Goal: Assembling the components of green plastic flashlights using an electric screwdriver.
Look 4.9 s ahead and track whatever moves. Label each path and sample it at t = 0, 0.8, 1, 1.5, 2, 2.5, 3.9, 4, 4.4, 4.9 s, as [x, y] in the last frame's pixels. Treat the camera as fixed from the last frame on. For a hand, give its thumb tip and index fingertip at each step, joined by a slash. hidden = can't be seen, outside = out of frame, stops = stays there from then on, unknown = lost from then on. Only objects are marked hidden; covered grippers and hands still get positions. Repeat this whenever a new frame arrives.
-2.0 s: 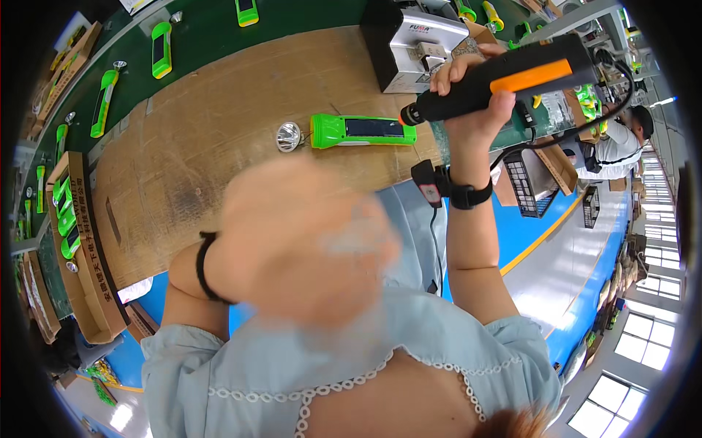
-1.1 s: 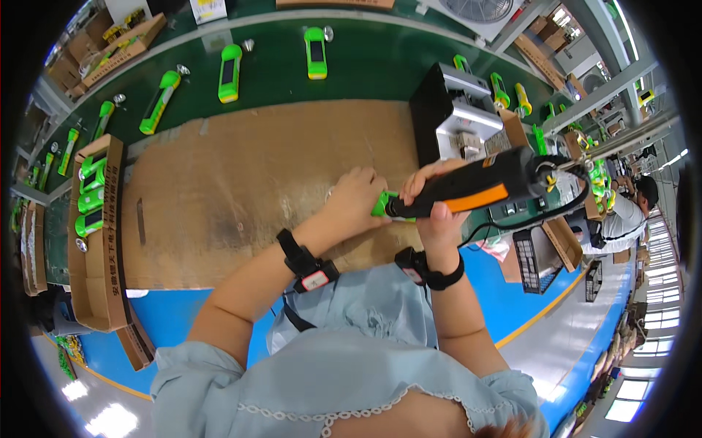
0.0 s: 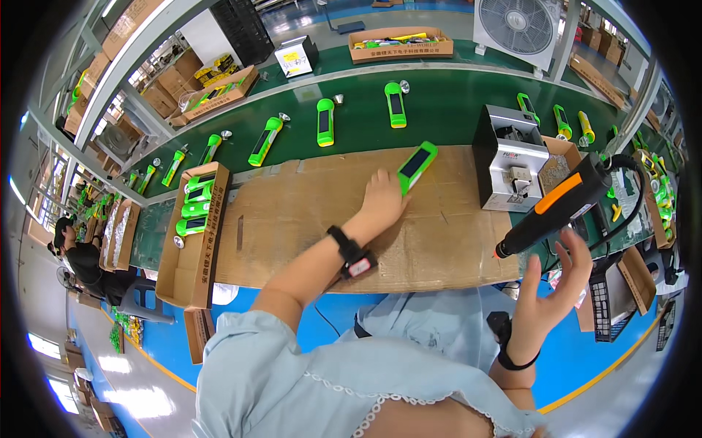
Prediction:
black and orange electric screwdriver: [557, 205] [557, 205] [557, 205] [557, 205] [557, 205] [557, 205] [575, 175] [578, 184] [569, 163] [570, 147]
green plastic flashlight: [410, 173] [458, 117] stops
green plastic flashlight: [395, 104] [390, 103] [357, 110] [366, 137] [395, 189] [435, 226] stops
green plastic flashlight: [325, 122] [325, 122] [325, 123] [339, 140] [356, 190] stops
left hand: [407, 198]/[394, 180] [390, 121]/[367, 117] [358, 127]/[333, 124] [356, 155]/[336, 146] [376, 220]/[382, 187] [412, 233]/[439, 214] [425, 247]/[430, 226] stops

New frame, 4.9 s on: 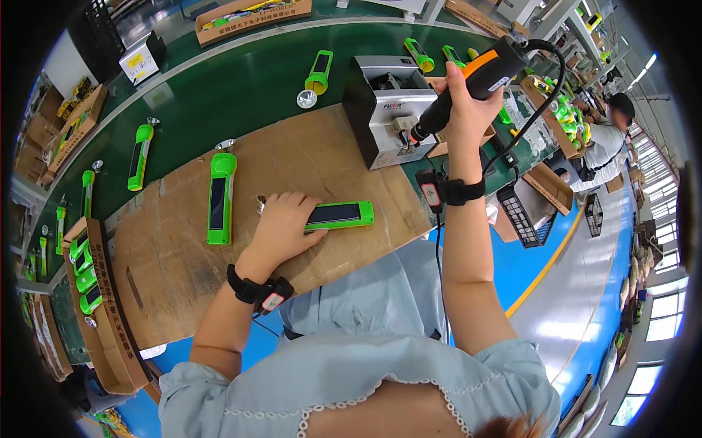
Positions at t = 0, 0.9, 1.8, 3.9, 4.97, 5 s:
black and orange electric screwdriver: [469, 88] [458, 165] [421, 139] [468, 89] [489, 78] [486, 79]
green plastic flashlight: [325, 216] [327, 216] [326, 216] [339, 211] [328, 223] [329, 223]
right hand: [448, 65]/[469, 67] [442, 161]/[447, 136] [389, 136]/[402, 125] [443, 66]/[464, 67] [497, 55]/[491, 50] [483, 55]/[481, 51]

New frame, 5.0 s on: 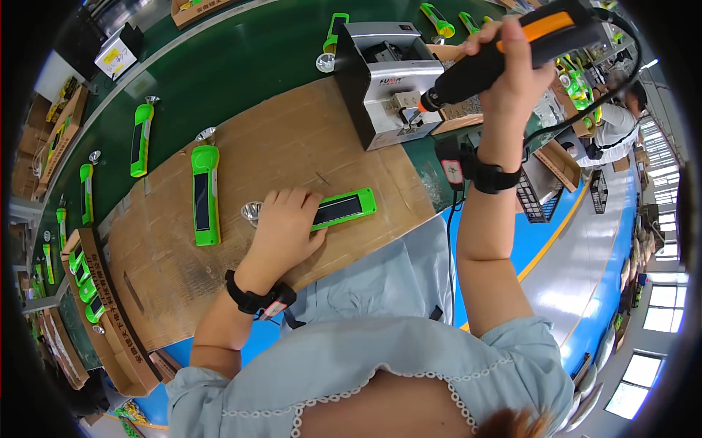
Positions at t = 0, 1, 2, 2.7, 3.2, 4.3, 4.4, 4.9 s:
black and orange electric screwdriver: [509, 55] [478, 174] [487, 174] [490, 177] [491, 186] [436, 163] [434, 159] [439, 162]
left hand: [320, 229]/[320, 199] [371, 208]/[366, 186] [368, 198]/[353, 174] [368, 195]/[351, 173] [365, 196]/[348, 168] [359, 205]/[350, 179] stops
right hand: [509, 27]/[504, 21] [456, 178]/[471, 139] [565, 188]/[533, 128] [565, 195]/[535, 133] [568, 209]/[536, 137] [396, 161]/[423, 133] [395, 155]/[420, 131] [412, 157]/[431, 130]

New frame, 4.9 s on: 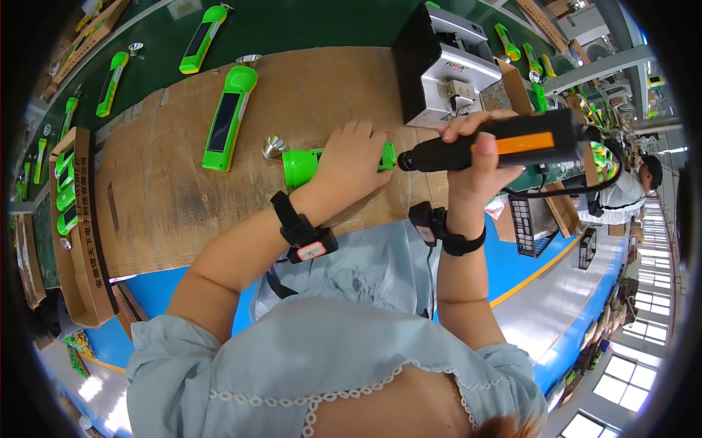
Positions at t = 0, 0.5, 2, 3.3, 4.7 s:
black and orange electric screwdriver: [496, 143] [494, 107] [559, 111] [502, 106] [568, 116]
green plastic flashlight: [340, 163] [338, 162] [344, 162] [395, 157] [423, 168]
left hand: [384, 169]/[382, 144] [384, 168]/[380, 142] [389, 173]/[386, 146] [382, 171]/[389, 129] [409, 173]/[416, 132]
right hand: [476, 129]/[493, 114] [482, 86]/[489, 83] [559, 79]/[569, 92] [474, 78]/[483, 82] [559, 89]/[565, 92]

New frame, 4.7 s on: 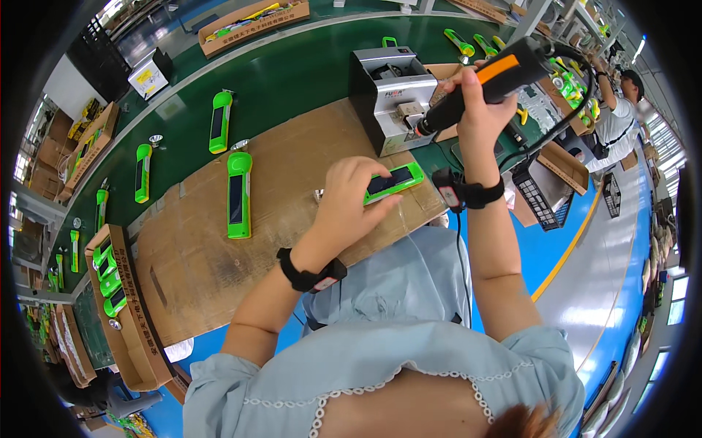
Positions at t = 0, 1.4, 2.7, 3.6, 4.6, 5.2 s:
black and orange electric screwdriver: [485, 84] [427, 129] [442, 124] [496, 169] [460, 67] [461, 69]
green plastic flashlight: [380, 185] [368, 194] [373, 193] [313, 79] stops
green plastic flashlight: [220, 120] [220, 120] [220, 120] [235, 107] [367, 185] [358, 189]
left hand: [386, 195]/[375, 161] outside [359, 212]/[346, 188] [241, 119]/[226, 113] [349, 214]/[353, 182] [359, 217]/[349, 194]
right hand: [464, 68]/[475, 66] [415, 117]/[410, 102] [422, 123]/[426, 99] [465, 171]/[482, 149] [429, 60]/[444, 58] [437, 47]/[453, 48]

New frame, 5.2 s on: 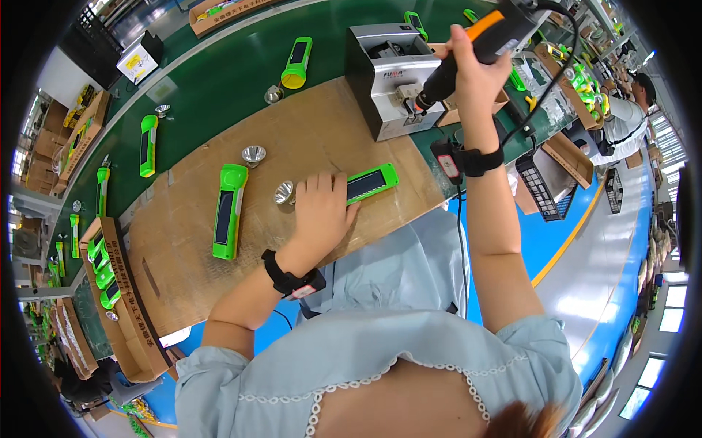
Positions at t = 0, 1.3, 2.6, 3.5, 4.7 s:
black and orange electric screwdriver: [474, 55] [427, 93] [486, 126] [462, 130] [469, 46]
green plastic flashlight: [351, 188] [350, 186] [346, 188] [341, 191] [384, 182]
right hand: [448, 28]/[466, 31] [385, 100]/[403, 85] [470, 119]/[476, 99] [434, 125]/[450, 111] [442, 30]/[455, 34]

